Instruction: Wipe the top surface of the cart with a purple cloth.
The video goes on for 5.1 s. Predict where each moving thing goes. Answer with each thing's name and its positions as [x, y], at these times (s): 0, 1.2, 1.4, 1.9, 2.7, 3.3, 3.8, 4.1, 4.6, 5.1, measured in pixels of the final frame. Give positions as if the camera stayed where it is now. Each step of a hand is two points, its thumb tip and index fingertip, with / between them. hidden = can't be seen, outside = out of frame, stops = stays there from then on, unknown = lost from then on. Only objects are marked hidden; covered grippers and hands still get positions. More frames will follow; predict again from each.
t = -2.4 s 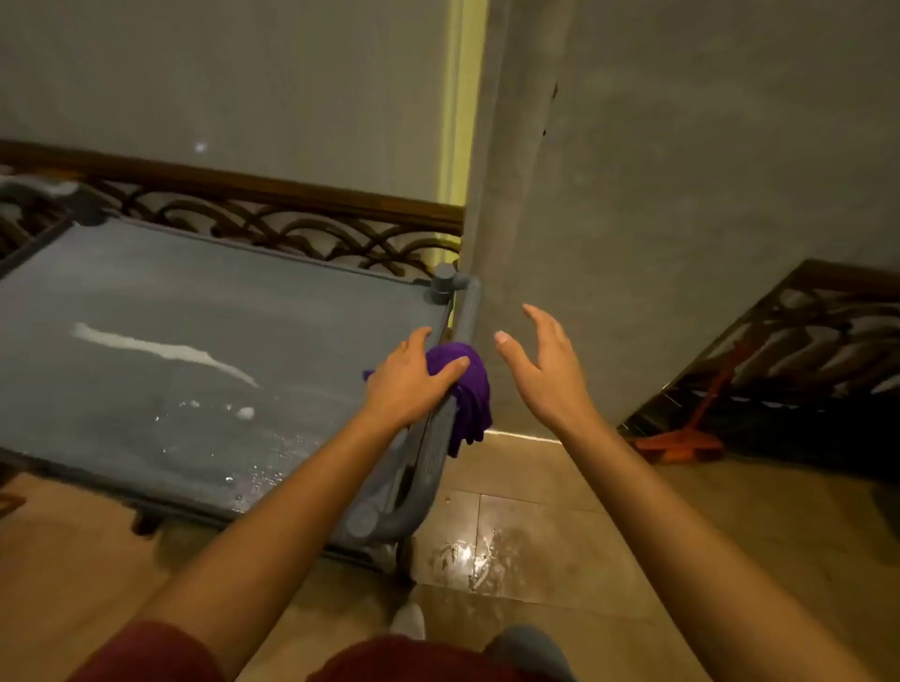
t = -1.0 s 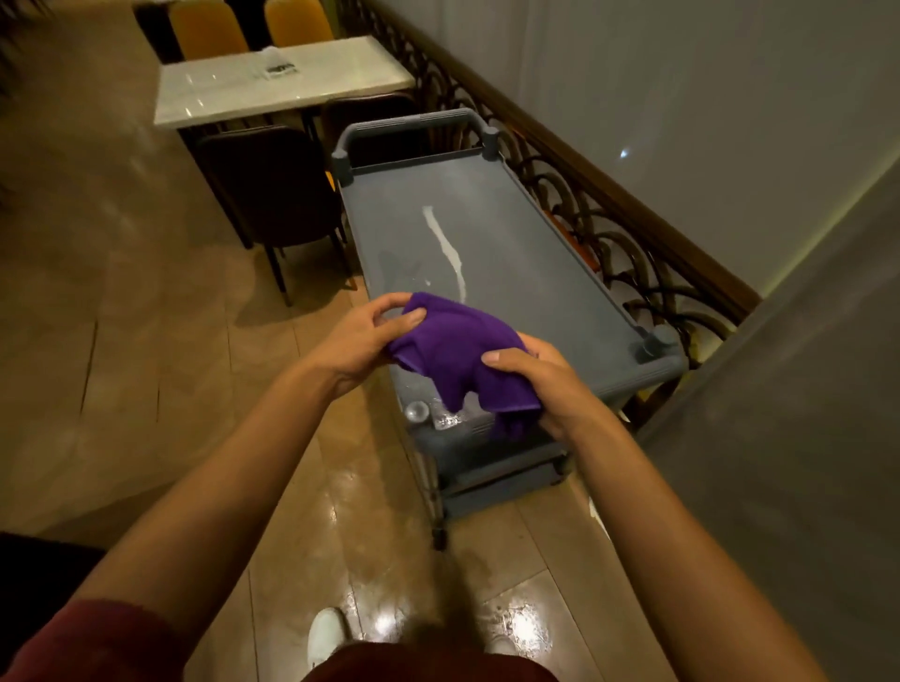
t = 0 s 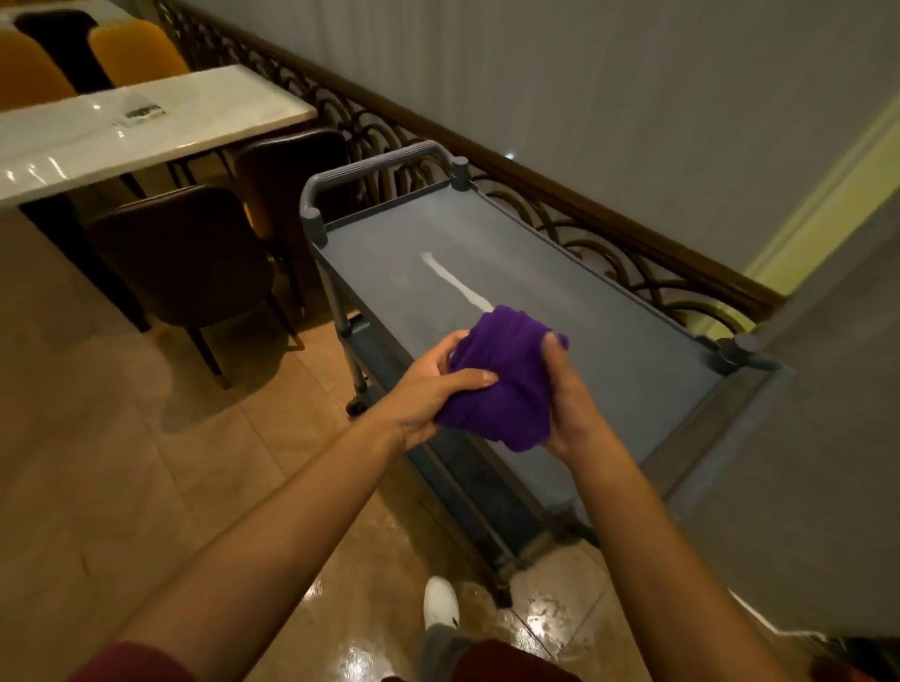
purple cloth: [506, 374] [456, 326] [484, 330] [561, 361] [511, 299] [469, 247] [421, 228] [374, 244] [379, 247] [399, 278]
left hand: [499, 379]/[490, 339] [452, 318]/[484, 298] [464, 312]/[484, 290] [389, 279]/[394, 244] [356, 270]/[372, 237] [350, 265]/[351, 239] [344, 266]/[345, 245] stops
right hand: [532, 334]/[491, 340] [429, 329]/[483, 301] [474, 333]/[514, 315] [532, 370]/[575, 357] [485, 314]/[512, 303] [456, 261]/[474, 249] [431, 237]/[436, 216] [388, 263]/[372, 252] [367, 265]/[376, 243] [394, 298]/[397, 284]

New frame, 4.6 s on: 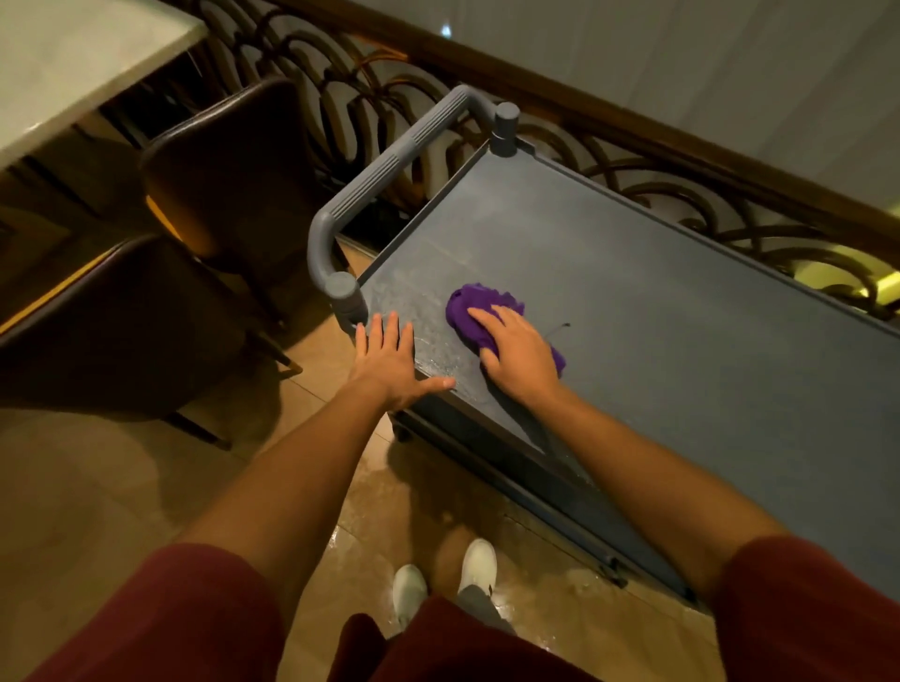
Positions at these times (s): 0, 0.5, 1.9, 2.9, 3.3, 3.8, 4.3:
purple cloth: [485, 318] [534, 363] [827, 544] [678, 285] [657, 436] [742, 486] [615, 497]
left hand: [454, 377]/[407, 316] [456, 379]/[410, 318] [582, 473]/[539, 395] [619, 478]/[573, 373] [592, 466]/[570, 372] [636, 482]/[621, 386] [632, 481]/[627, 454]
right hand: [478, 352]/[475, 309] [541, 401]/[531, 372] [824, 575]/[838, 548] [669, 291]/[664, 262] [662, 455]/[645, 421] [775, 471]/[778, 440] [641, 451]/[675, 425]

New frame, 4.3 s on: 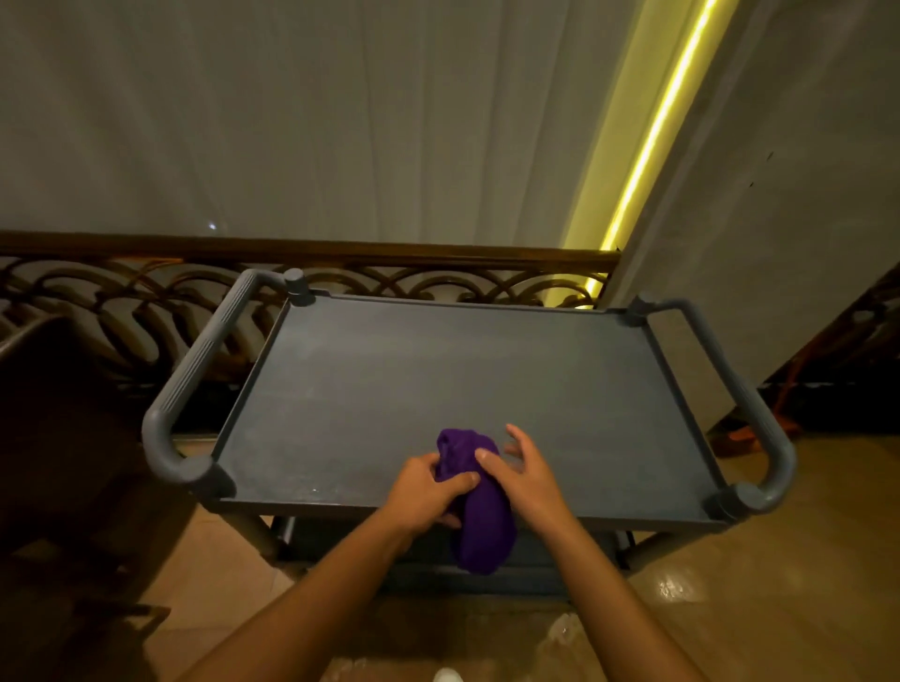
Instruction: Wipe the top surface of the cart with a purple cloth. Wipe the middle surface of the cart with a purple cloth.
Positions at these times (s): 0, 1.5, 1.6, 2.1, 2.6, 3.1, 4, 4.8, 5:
purple cloth: [478, 499] [405, 621] [400, 663] outside [464, 623] [464, 574] [447, 563] [464, 564] [490, 544]
left hand: [479, 479]/[471, 464] [412, 588]/[426, 589] [394, 629]/[409, 617] outside/[406, 650] [460, 611]/[455, 582] [465, 562]/[465, 549] [455, 537]/[454, 530] [471, 560]/[466, 546] [453, 542]/[442, 518]
right hand: [474, 455]/[489, 426] [378, 644]/[379, 561] [391, 634]/[421, 553] outside/[466, 652] [482, 611]/[490, 587] [456, 598]/[487, 537] [437, 585]/[458, 534] [447, 587]/[473, 549] [494, 550]/[503, 525]

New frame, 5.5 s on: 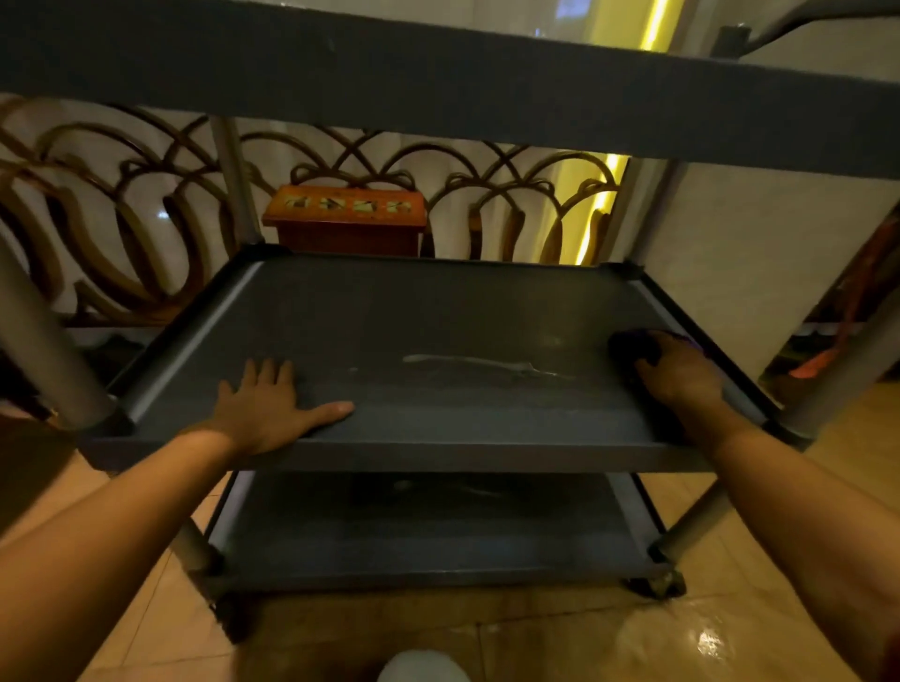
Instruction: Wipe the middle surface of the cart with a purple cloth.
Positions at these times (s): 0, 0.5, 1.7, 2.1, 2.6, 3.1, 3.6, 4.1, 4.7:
purple cloth: [640, 363] [460, 333] [286, 394] [247, 396] [272, 410] [368, 402] [483, 400] [577, 398] [647, 398]
left hand: [349, 402]/[290, 366] [278, 393]/[242, 365] [208, 404]/[199, 389] [224, 419]/[208, 409] [210, 415]/[211, 422] [215, 420]/[193, 397] [285, 411]/[259, 381] [359, 402]/[339, 370] [463, 419]/[432, 383]
right hand: [635, 361]/[649, 341] [466, 314]/[473, 326] [282, 366]/[269, 370] [261, 395]/[263, 376] [269, 403]/[285, 371] [383, 411]/[360, 402] [497, 423]/[472, 405] [584, 420]/[551, 409] [659, 419]/[626, 396]

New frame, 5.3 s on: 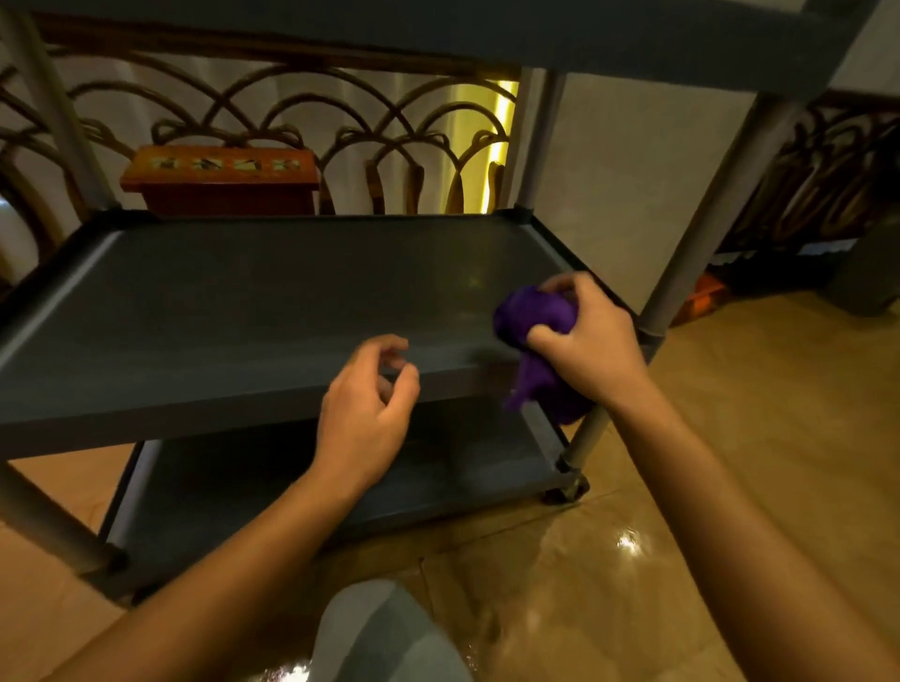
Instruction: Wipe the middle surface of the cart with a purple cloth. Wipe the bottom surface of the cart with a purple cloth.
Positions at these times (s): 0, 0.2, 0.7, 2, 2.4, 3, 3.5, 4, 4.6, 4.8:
purple cloth: [539, 342] [499, 468] [485, 481] [419, 445] [464, 429] [438, 413] [418, 412] [389, 403] [307, 421] [203, 484]
left hand: [415, 368]/[410, 342] [476, 402]/[497, 425] [486, 463]/[470, 436] [387, 451]/[380, 452] [328, 483]/[282, 452] [326, 493]/[283, 457] [301, 514]/[269, 489] [275, 521]/[231, 492] [223, 558]/[170, 522] [217, 557]/[168, 516]
right hand: [528, 331]/[541, 287] [486, 474]/[490, 410] [527, 489]/[524, 501] [424, 450]/[438, 422] [454, 427]/[483, 414] [435, 408]/[437, 398] [412, 415]/[419, 399] [391, 409]/[398, 388] [305, 434]/[321, 409] [223, 496]/[214, 467]

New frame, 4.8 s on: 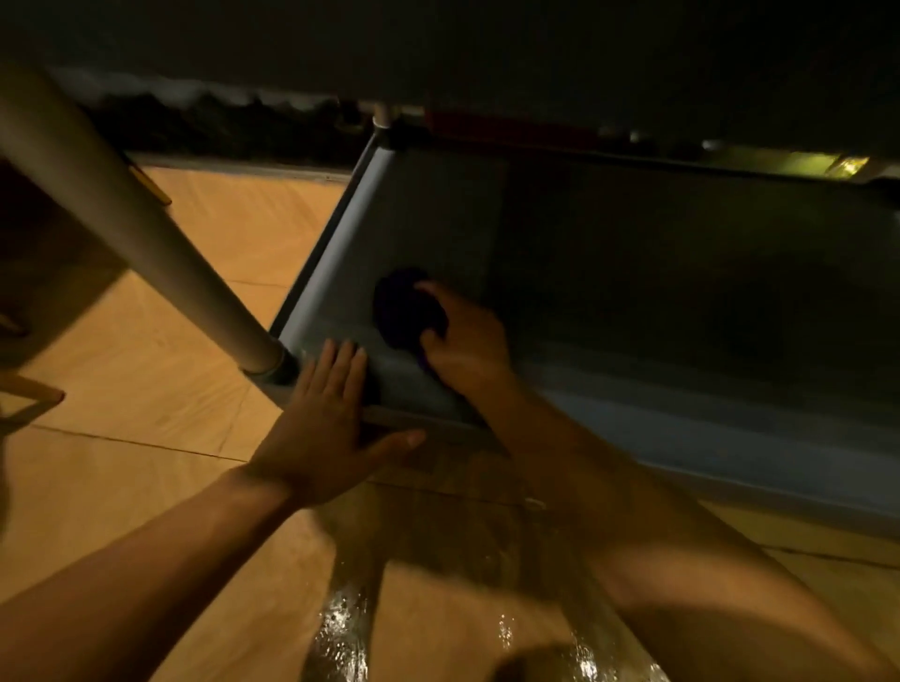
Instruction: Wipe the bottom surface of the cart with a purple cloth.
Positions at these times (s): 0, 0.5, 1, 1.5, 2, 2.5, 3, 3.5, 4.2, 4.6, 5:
purple cloth: [408, 309] [415, 361] [513, 399] [747, 424] outside outside hidden hidden hidden hidden hidden
left hand: [415, 427]/[361, 337] [375, 459]/[331, 358] [378, 456]/[327, 372] [464, 414]/[427, 376] [568, 467]/[546, 390] outside unknown
right hand: [429, 336]/[424, 290] [459, 380]/[422, 367] [543, 427]/[519, 396] [754, 451]/[781, 408] outside outside unknown

